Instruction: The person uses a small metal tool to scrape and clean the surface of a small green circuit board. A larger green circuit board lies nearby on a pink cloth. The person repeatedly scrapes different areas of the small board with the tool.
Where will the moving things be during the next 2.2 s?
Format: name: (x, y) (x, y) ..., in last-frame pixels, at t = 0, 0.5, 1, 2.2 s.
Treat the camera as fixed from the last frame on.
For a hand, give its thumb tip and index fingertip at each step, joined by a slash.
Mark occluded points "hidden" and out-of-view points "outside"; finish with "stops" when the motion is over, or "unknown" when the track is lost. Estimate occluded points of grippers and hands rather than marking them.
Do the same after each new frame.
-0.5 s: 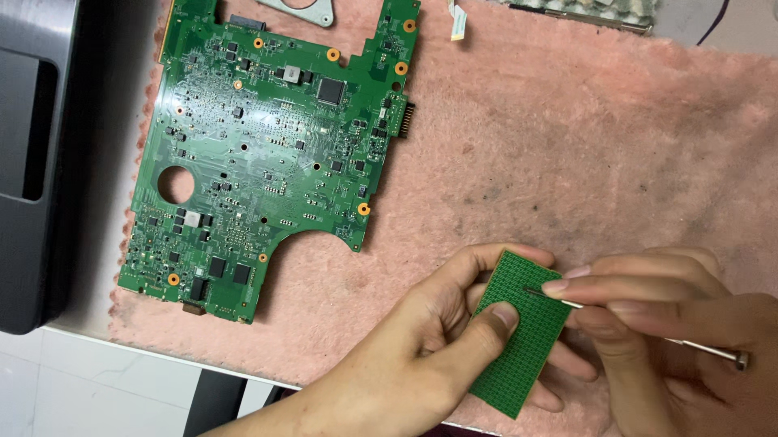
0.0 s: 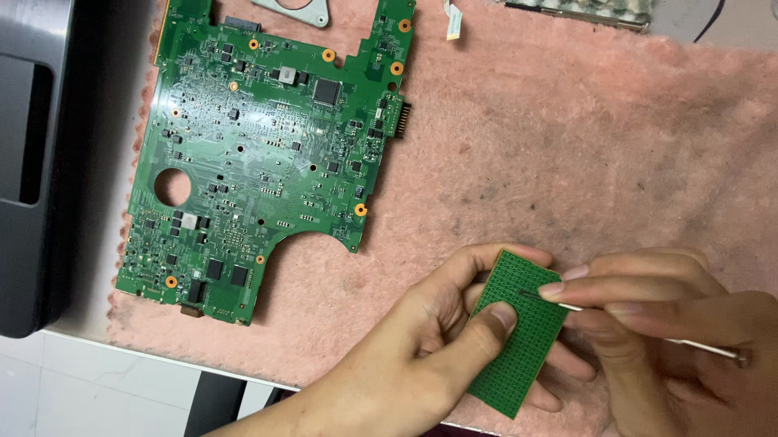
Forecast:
small green perforated circuit board: (517, 334) (523, 337) (529, 353) (522, 353)
thin metal screwdriver: (632, 325) (652, 301) (634, 291) (638, 292)
left hand: (518, 314)/(553, 272) (521, 319)/(560, 280) (536, 338)/(579, 308) (528, 340)/(573, 299)
right hand: (598, 299)/(622, 304) (617, 302)/(645, 294) (588, 298)/(609, 296) (597, 298)/(617, 292)

